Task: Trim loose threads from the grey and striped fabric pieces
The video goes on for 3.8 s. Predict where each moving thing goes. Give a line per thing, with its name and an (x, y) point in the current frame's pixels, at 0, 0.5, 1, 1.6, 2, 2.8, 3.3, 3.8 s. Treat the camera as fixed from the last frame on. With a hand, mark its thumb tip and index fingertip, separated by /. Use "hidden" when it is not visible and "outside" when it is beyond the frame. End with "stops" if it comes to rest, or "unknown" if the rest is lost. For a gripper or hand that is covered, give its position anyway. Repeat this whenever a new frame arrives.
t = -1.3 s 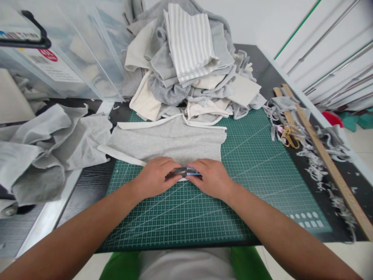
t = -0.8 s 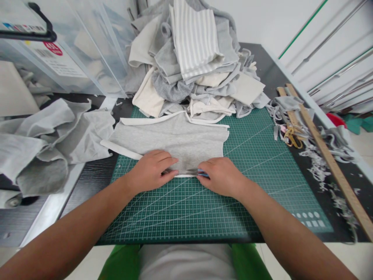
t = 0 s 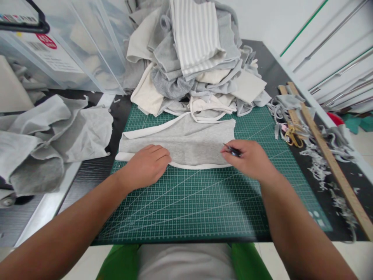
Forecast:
grey fabric piece with curled white edges: (184, 142) (179, 141) (176, 143) stops
blue thread snips: (232, 150) (204, 162) (205, 163) (205, 162) (208, 163) (202, 173) stops
left hand: (166, 163)/(169, 164) (171, 172)/(177, 170) (175, 177)/(183, 176) (183, 190)/(183, 187) (188, 197)/(194, 186) (185, 197)/(190, 187) stops
right hand: (224, 155)/(222, 157) (199, 163)/(200, 156) (196, 174)/(201, 155) (198, 182)/(199, 154) (200, 178)/(200, 156) (198, 176)/(198, 172) stops

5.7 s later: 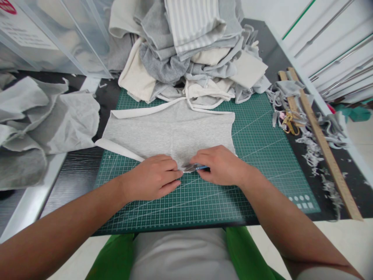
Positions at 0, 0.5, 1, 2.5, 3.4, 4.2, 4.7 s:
blue thread snips: (195, 166) (195, 168) (194, 168) (191, 171) stops
left hand: (179, 183)/(183, 177) (179, 183)/(183, 177) (176, 182)/(180, 178) (176, 182)/(180, 179) (175, 183)/(180, 179) (174, 178)/(178, 176) (174, 179)/(177, 177)
right hand: (200, 169)/(192, 166) (200, 171)/(188, 166) (199, 169)/(188, 167) (197, 171)/(187, 171) (196, 171)/(185, 168) stops

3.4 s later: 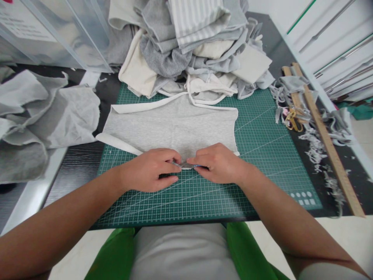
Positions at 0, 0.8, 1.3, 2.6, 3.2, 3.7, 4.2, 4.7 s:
blue thread snips: (191, 166) (192, 165) (190, 166) (187, 167) (188, 167) (187, 167) stops
left hand: (176, 178)/(182, 174) (176, 173)/(180, 171) (176, 174)/(179, 173) (173, 174)/(176, 174) stops
right hand: (197, 167)/(186, 163) (197, 167)/(186, 161) (195, 168)/(185, 162) (192, 170)/(183, 165) stops

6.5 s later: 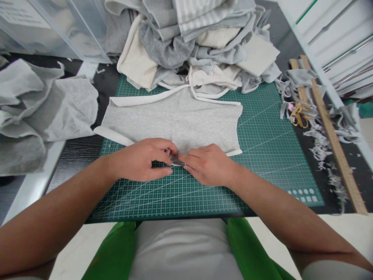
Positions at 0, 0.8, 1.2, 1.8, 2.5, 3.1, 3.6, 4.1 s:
left hand: (170, 171)/(175, 170) (169, 170)/(173, 170) (169, 168)/(172, 169) (166, 165)/(170, 166) (160, 163)/(163, 168) (160, 163)/(164, 168) (164, 163)/(167, 166) (164, 163)/(167, 166)

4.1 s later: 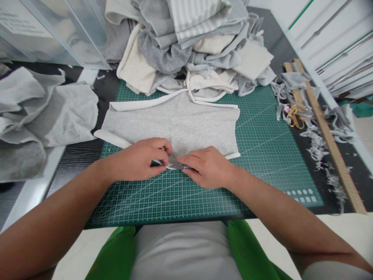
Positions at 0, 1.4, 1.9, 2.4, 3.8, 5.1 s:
grey fabric piece with curled white edges: (172, 123) (177, 130) (121, 114) (18, 85) stops
blue thread snips: (182, 166) (221, 126) (226, 118) (223, 120) (220, 120) (228, 119)
grey and white striped fabric piece: (198, 14) (198, 14) (198, 14) (198, 14) outside (195, 184)
left hand: (164, 166)/(166, 169) (176, 156)/(175, 157) unknown
right hand: (185, 170)/(178, 162) (215, 129)/(214, 118) (221, 120)/(221, 114) (219, 122)/(218, 115) (217, 122)/(215, 116) (220, 119)/(220, 119)

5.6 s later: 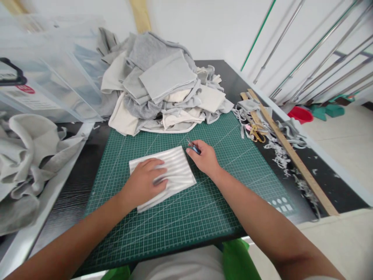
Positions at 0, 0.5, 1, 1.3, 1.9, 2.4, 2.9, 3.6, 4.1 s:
blue thread snips: (194, 148) (189, 155) (190, 152) (189, 153) (203, 141) (184, 171) (176, 184) (220, 139) (221, 135)
grey and white striped fabric piece: (164, 176) (155, 174) (144, 167) (145, 167) (159, 170) (158, 168) (156, 168) (166, 160) (162, 161)
right hand: (188, 150)/(189, 147) (180, 159)/(187, 157) (183, 158)/(188, 155) (183, 158)/(189, 155) (201, 146)/(203, 143) (180, 179)/(183, 171) (182, 187)/(179, 185) (208, 138)/(217, 140) (210, 132)/(215, 136)

